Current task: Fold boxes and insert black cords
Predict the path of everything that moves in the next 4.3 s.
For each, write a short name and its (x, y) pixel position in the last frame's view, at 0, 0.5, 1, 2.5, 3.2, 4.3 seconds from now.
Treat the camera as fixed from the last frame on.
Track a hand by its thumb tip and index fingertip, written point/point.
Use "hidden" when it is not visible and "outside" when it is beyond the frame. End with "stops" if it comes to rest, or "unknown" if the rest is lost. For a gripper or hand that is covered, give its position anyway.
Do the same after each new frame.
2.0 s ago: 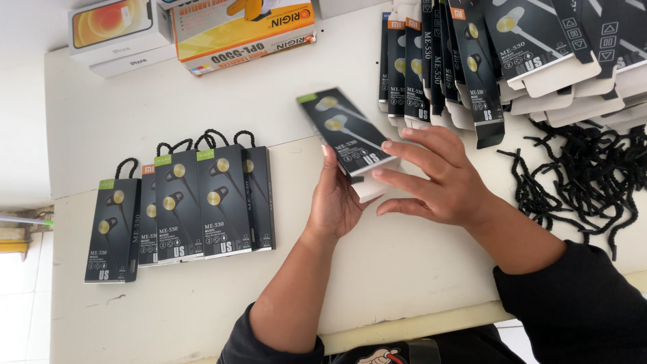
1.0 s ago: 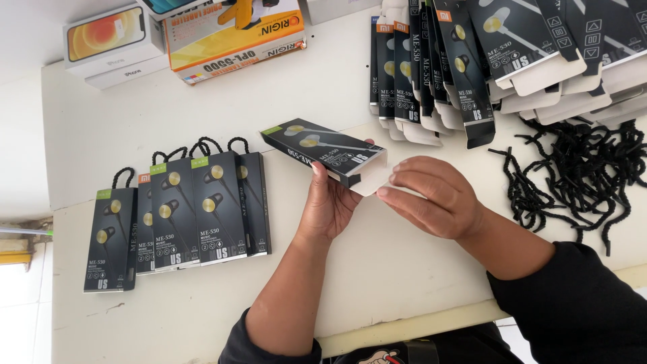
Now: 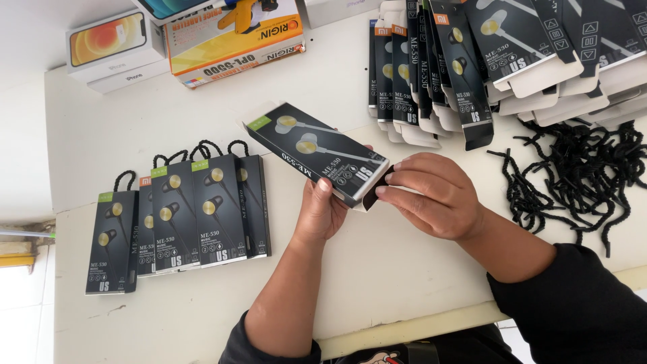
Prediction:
black earphone box with green label: (317, 154) (317, 151) (322, 153) (363, 147) (384, 165) (358, 164)
left hand: (329, 169)/(346, 150) (328, 176)/(343, 152) (335, 179)/(346, 158) (367, 178)/(355, 151) (324, 158)/(335, 140) (394, 178)/(397, 152)
right hand: (383, 192)/(381, 190) (382, 196)/(378, 194) (379, 202)/(372, 186) (387, 169)/(388, 143) (390, 180)/(384, 172) (428, 152)/(424, 136)

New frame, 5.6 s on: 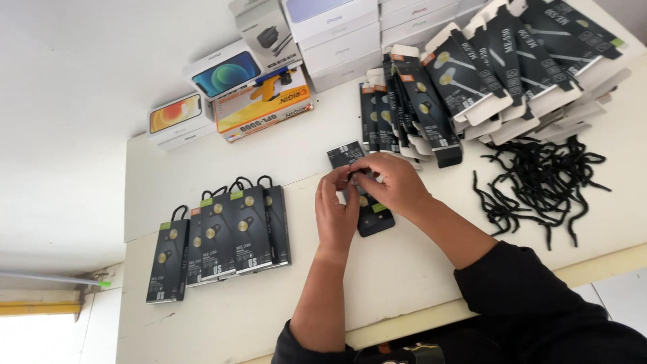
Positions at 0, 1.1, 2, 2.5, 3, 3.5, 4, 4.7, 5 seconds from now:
short black cord: (356, 173) (342, 167) (348, 175) (347, 155) (335, 165) (346, 161) (351, 170) (327, 165) (327, 170)
left hand: (351, 183)/(345, 169) (336, 171)/(332, 162) (344, 182)/(340, 179) (333, 160)/(317, 156) (305, 163)/(291, 155) (324, 162)/(321, 152) (344, 169)/(348, 166) (331, 172)/(335, 167) (308, 170)/(312, 156)
right hand: (358, 174)/(352, 170) (354, 170)/(347, 166) (365, 172)/(359, 169) (356, 156)/(351, 146) (358, 171)/(358, 160) (366, 154)/(360, 144) (358, 167)/(356, 159) (356, 176)/(358, 166) (358, 174)/(355, 161)

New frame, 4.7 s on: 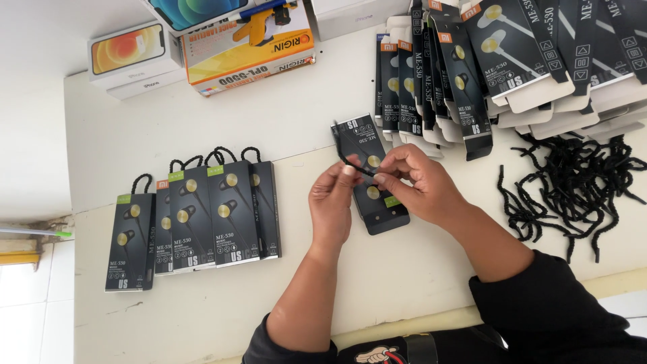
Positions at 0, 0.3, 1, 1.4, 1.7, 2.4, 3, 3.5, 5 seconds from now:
short black cord: (347, 160) (346, 167) (364, 174) (368, 179) (374, 173) (380, 178) (350, 169) (344, 173) (372, 182)
left hand: (350, 168)/(355, 162) (322, 163)/(328, 144) (381, 184)/(368, 161) (371, 178)/(372, 172) (374, 179)/(374, 170) (376, 180)/(374, 172) (352, 174)/(355, 170) (339, 170)/(344, 165) (384, 185)/(375, 179)
right hand: (381, 178)/(385, 166) (383, 175)/(382, 160) (383, 170)/(383, 164) (387, 165)/(382, 169) (390, 162)/(384, 163) (389, 166)/(381, 172) (368, 204)/(366, 171) (369, 190)/(369, 188) (383, 197)/(376, 170)

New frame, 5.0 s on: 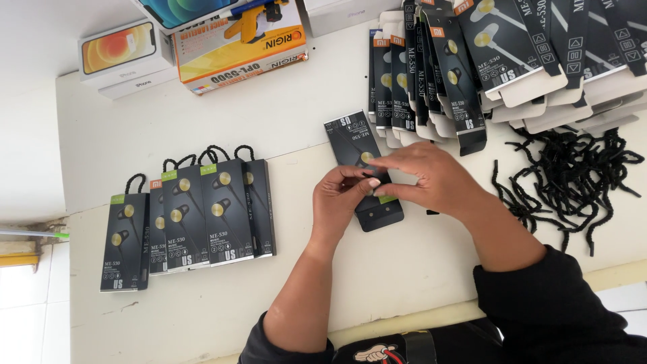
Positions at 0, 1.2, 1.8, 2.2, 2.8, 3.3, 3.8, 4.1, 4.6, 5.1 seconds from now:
black earphone box with green label: (362, 168) (363, 117) (363, 117) (362, 116) (350, 116) (345, 113) (344, 109) (346, 110) (356, 115) (358, 104)
short black cord: (368, 177) (373, 161) (373, 175) (372, 173) (375, 167) (382, 184) (366, 172) (370, 161) (380, 162) (372, 155)
left hand: (380, 180)/(371, 174) (354, 166)/(340, 143) (350, 175)/(341, 145) (346, 172)/(341, 143) (353, 172)/(323, 143) (348, 170)/(307, 141) (339, 169)/(278, 155) (332, 170)/(286, 150) (351, 176)/(304, 149) (350, 173)/(316, 142)
right hand: (379, 192)/(371, 165) (383, 166)/(381, 157) (369, 176)/(370, 172) (370, 176)/(369, 170) (373, 186)/(374, 158) (370, 173)/(375, 172) (367, 181)/(361, 153) (380, 165)/(376, 153) (379, 164)/(380, 141) (370, 180)/(378, 135)

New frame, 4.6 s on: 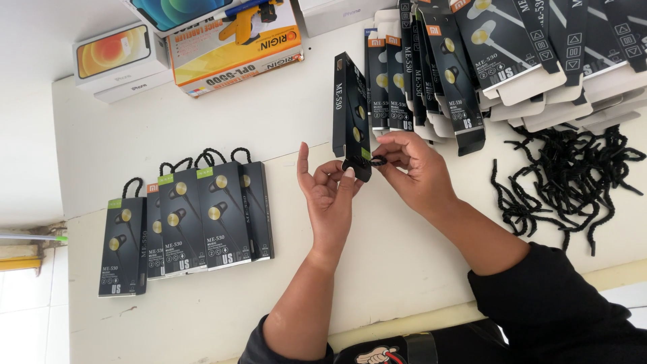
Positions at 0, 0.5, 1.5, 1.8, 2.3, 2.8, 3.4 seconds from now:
black earphone box with green label: (352, 114) (353, 103) (340, 106) (327, 134) (342, 148) (371, 164) (383, 179)
short black cord: (377, 161) (369, 154) (363, 159) (375, 163) (387, 170) (423, 146) (381, 138)
left hand: (348, 175)/(300, 148) (347, 173)/(312, 142) (359, 175)/(317, 138) (372, 174)/(324, 138) (375, 183)/(352, 159) (374, 179)/(358, 153) (374, 194)/(354, 169)
right hand: (375, 163)/(377, 139) (367, 179)/(374, 134) (384, 164)/(402, 129) (387, 167)/(394, 128) (404, 160)/(403, 131) (439, 140)/(450, 131) (395, 186)/(431, 147)

